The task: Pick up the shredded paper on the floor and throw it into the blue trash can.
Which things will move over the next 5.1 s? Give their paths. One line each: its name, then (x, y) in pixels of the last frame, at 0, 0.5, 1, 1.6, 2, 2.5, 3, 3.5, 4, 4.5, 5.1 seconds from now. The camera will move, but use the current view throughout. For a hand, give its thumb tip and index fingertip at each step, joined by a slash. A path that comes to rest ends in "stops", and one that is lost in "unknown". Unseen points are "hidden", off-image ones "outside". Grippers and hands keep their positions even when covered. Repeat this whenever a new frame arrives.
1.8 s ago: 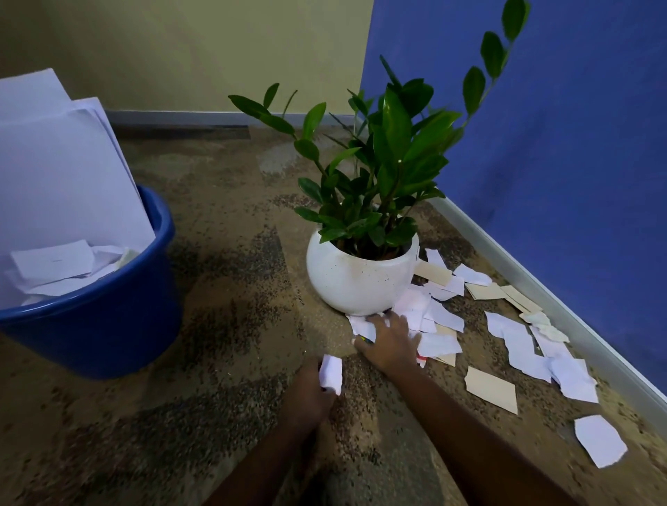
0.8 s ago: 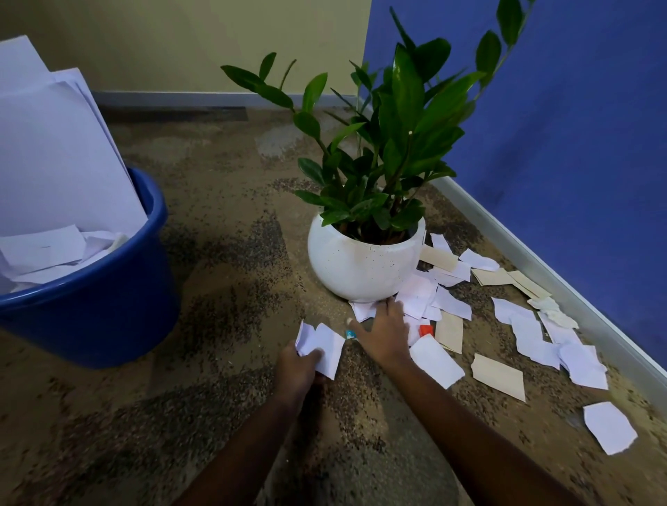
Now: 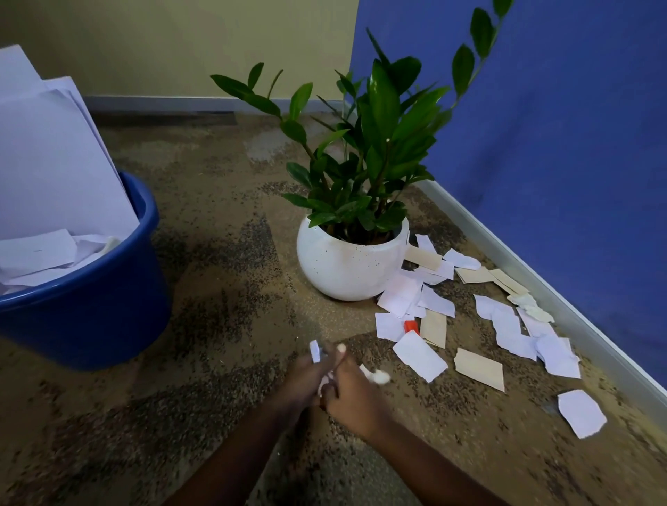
bunch of white paper scraps: (317, 355) (314, 374) (321, 381) (326, 363) (312, 361) (278, 318) (74, 198) (73, 247) (73, 247) (73, 247) hidden
small red scrap: (411, 327) (411, 327) (411, 327) (411, 327) (390, 323) (309, 355) (45, 202) hidden hidden hidden hidden
colorful printed scrap: (375, 376) (375, 376) (345, 367) (347, 390) (338, 389) (295, 348) (59, 193) hidden hidden hidden hidden
rectangular white paper scrap: (420, 357) (416, 343) (382, 326) stops
large beige paper scrap: (479, 369) (479, 369) (479, 369) (479, 369) (479, 369) (479, 369) (479, 369) (479, 369) (479, 369) (468, 363) (564, 401)
left hand: (341, 348)/(349, 365) (320, 378)/(326, 380) (324, 393)/(323, 386) (348, 382)/(353, 377) (322, 373)/(319, 368) (274, 328)/(283, 327) (28, 195)/(27, 182) (140, 230)/(56, 183) (334, 334)/(318, 285) (405, 395)/(399, 354) (429, 403)/(424, 373)
right hand: (322, 375)/(318, 338) (377, 351)/(420, 327) (354, 381)/(347, 354) (353, 383)/(340, 377) (364, 343)/(365, 318) (319, 356)/(307, 337) (92, 222)/(108, 200) (199, 235)/(188, 228) (399, 350)/(391, 346) (460, 374)/(461, 340) (544, 404)/(569, 387)

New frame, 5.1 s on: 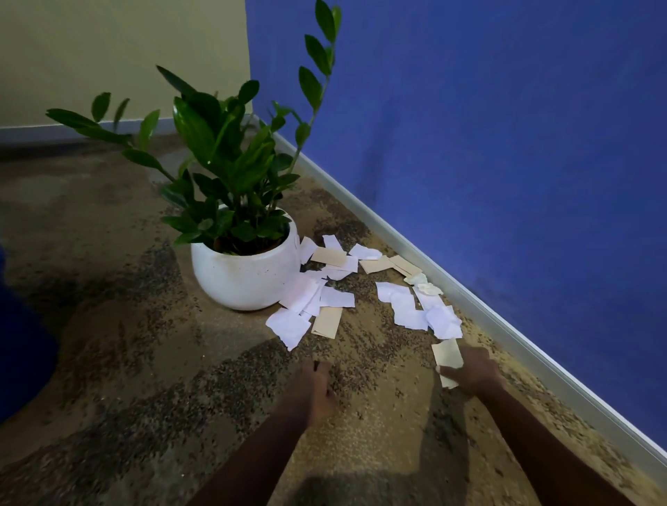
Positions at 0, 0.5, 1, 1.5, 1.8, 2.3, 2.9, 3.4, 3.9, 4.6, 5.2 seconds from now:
large beige paper scrap: (448, 360) (357, 374) (333, 382) (344, 390) (348, 394) (321, 373) (321, 366) (347, 361) (281, 345) (190, 346) (162, 350)
rounded white paper scrap: (440, 371) (440, 371) (428, 359) (424, 364) (376, 376) (315, 350) (322, 343) (358, 347) hidden hidden hidden
bunch of white paper scraps: (428, 318) (428, 318) (428, 318) (428, 318) (428, 318) (428, 318) (399, 320) (374, 345) (305, 358) (218, 360) (197, 364)
left hand: (331, 390)/(329, 363) (362, 372)/(361, 373) (331, 358)/(337, 367) (345, 365)/(346, 376) (346, 366)/(357, 381) (324, 356)/(328, 349) (331, 354)/(327, 347) (365, 359)/(366, 353) (319, 355)/(324, 355) (233, 353)/(233, 352) (210, 358)/(212, 363)
right hand: (433, 366)/(454, 347) (354, 384)/(347, 378) (404, 359)/(435, 329) (415, 370)/(422, 356) (377, 378)/(368, 364) (344, 370)/(336, 336) (388, 316)/(414, 303) (371, 356)/(377, 334) (292, 375)/(310, 330) (248, 366)/(268, 331) (268, 350)/(278, 317)

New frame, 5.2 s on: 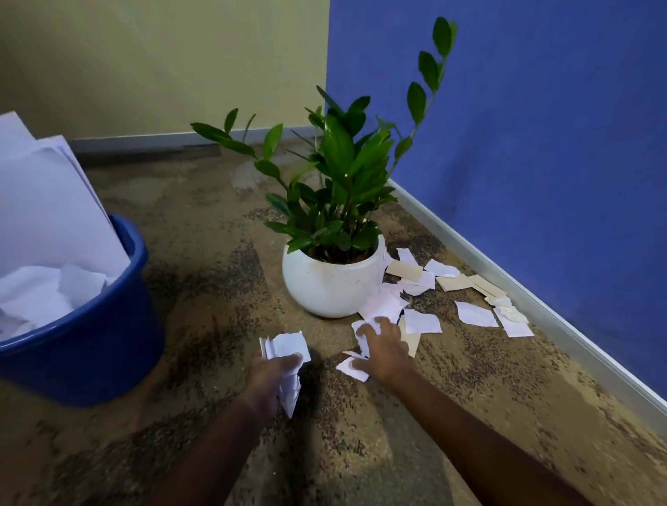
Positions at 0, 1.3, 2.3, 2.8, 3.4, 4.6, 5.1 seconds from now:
rectangular white paper scrap: (364, 334) (364, 358) (364, 358) (364, 358) (364, 358) (364, 358) (373, 352)
large beige paper scrap: (264, 348) (273, 354) (262, 311) (91, 192) hidden hidden hidden
bunch of white paper scraps: (288, 365) (299, 372) (288, 329) (149, 220) (61, 296) (61, 296) hidden
beige paper rectangle: (411, 339) hidden (373, 338) (172, 230) (56, 282) stops
torn white paper scrap: (422, 322) (383, 346) (267, 301) (168, 263) hidden hidden hidden
left hand: (300, 361)/(301, 366) (315, 369)/(310, 375) (297, 333)/(290, 330) (131, 217)/(103, 194) (74, 254)/(19, 257) (372, 355)/(344, 343) (365, 364)/(355, 354)
right hand: (349, 360)/(358, 327) (349, 373)/(374, 324) (380, 355)/(376, 341) (193, 253)/(196, 234) (85, 249)/(103, 229) (362, 327)/(386, 300) (367, 331)/(371, 317)

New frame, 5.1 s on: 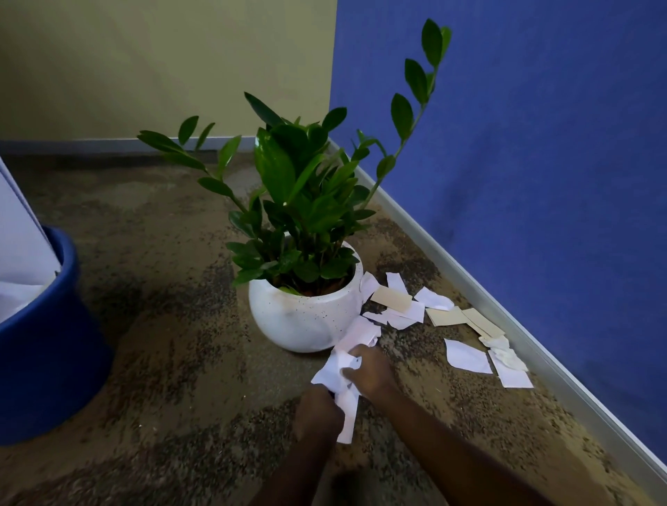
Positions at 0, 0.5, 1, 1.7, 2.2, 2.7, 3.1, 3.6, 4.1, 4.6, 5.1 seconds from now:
rectangular white paper scrap: (343, 396) (349, 405) (321, 392) (290, 394) (284, 383) (168, 316) outside outside outside outside hidden
pinkish white paper scraps: (360, 335) (360, 335) (360, 335) (354, 353) (352, 370) (222, 343) (45, 261) (19, 301) outside outside hidden
left hand: (333, 409)/(325, 395) (316, 382)/(314, 380) (315, 389)/(302, 384) (281, 392)/(276, 387) (275, 382)/(270, 377) (152, 318)/(148, 308) outside outside (156, 305)/(150, 262) (328, 376)/(328, 341) (356, 377)/(350, 343)
right hand: (340, 368)/(349, 351) (347, 394)/(350, 393) (367, 366)/(373, 370) (336, 362)/(357, 309) (343, 382)/(353, 355) (198, 341)/(209, 339) (14, 262)/(29, 263) outside/(23, 242) (159, 305)/(140, 310) (347, 369)/(334, 376) (343, 352)/(373, 338)

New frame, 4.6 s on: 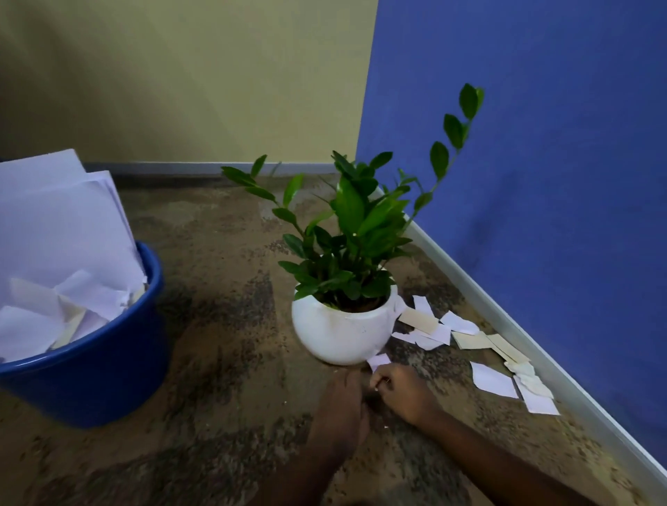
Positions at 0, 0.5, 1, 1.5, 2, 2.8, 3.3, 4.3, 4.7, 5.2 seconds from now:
beige paper rectangle: (419, 320) (419, 320) (419, 320) hidden hidden (431, 379) (416, 391) (387, 434) hidden hidden
small white paper scrap: (379, 362) (383, 363) (391, 366) (397, 371) (402, 377) (392, 366) (394, 382) (386, 383) hidden hidden
narrow white paper strip: (403, 337) (403, 337) (403, 337) (403, 337) (403, 337) (403, 337) (403, 337) (403, 337) (414, 431) (364, 400)
square white paper scrap: (432, 337) (432, 337) (432, 337) (432, 337) (432, 337) (432, 337) (432, 337) (437, 343) (435, 345) (405, 375)
left hand: (367, 387)/(365, 355) (388, 391)/(382, 360) (397, 388)/(392, 346) (391, 382)/(388, 346) (390, 383)/(396, 363) (395, 376)/(400, 372) (390, 376)/(389, 361) (384, 389)/(387, 387) (412, 420)/(406, 400) (373, 391)/(361, 396)
right hand: (381, 383)/(369, 388) (375, 367)/(401, 357) (400, 376)/(393, 369) (398, 329)/(397, 306) (387, 336)/(383, 299) (392, 375)/(385, 360) (411, 385)/(404, 352) (406, 353)/(413, 331) (419, 354)/(429, 336) (413, 383)/(397, 359)

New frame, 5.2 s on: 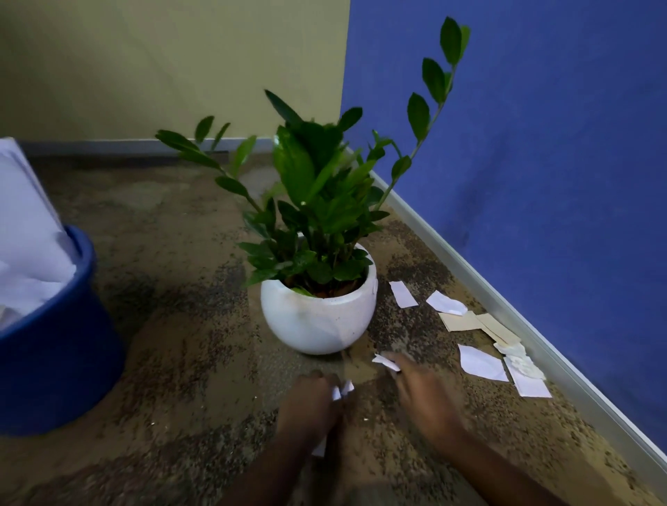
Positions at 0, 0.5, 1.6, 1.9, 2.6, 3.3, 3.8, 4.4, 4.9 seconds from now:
narrow white paper strip: (344, 390) (146, 320) hidden hidden hidden hidden hidden hidden hidden
square white paper scrap: (387, 362) (240, 350) outside outside hidden hidden hidden hidden hidden
crumpled tissue and white scrap: (525, 372) (525, 372) (525, 372) (525, 372) (525, 372) (514, 364) (466, 393) (391, 371) (424, 387)
curved white paper scrap: (483, 363) (483, 363) (483, 363) (483, 363) (483, 363) (483, 363) (450, 376) stops
left hand: (350, 382)/(338, 388) (183, 310)/(174, 306) (33, 205)/(9, 191) (179, 247)/(189, 224) (419, 376)/(417, 349) (421, 398)/(424, 368) (449, 380)/(440, 379) (388, 357)/(370, 337) (427, 375)/(423, 378)
right hand: (395, 372)/(378, 346) (251, 319)/(253, 298) (65, 251)/(65, 232) (200, 301)/(173, 306) (466, 376)/(459, 372) (492, 378)/(506, 349) (472, 403)/(474, 387) (437, 376)/(451, 354) (433, 380)/(465, 350)

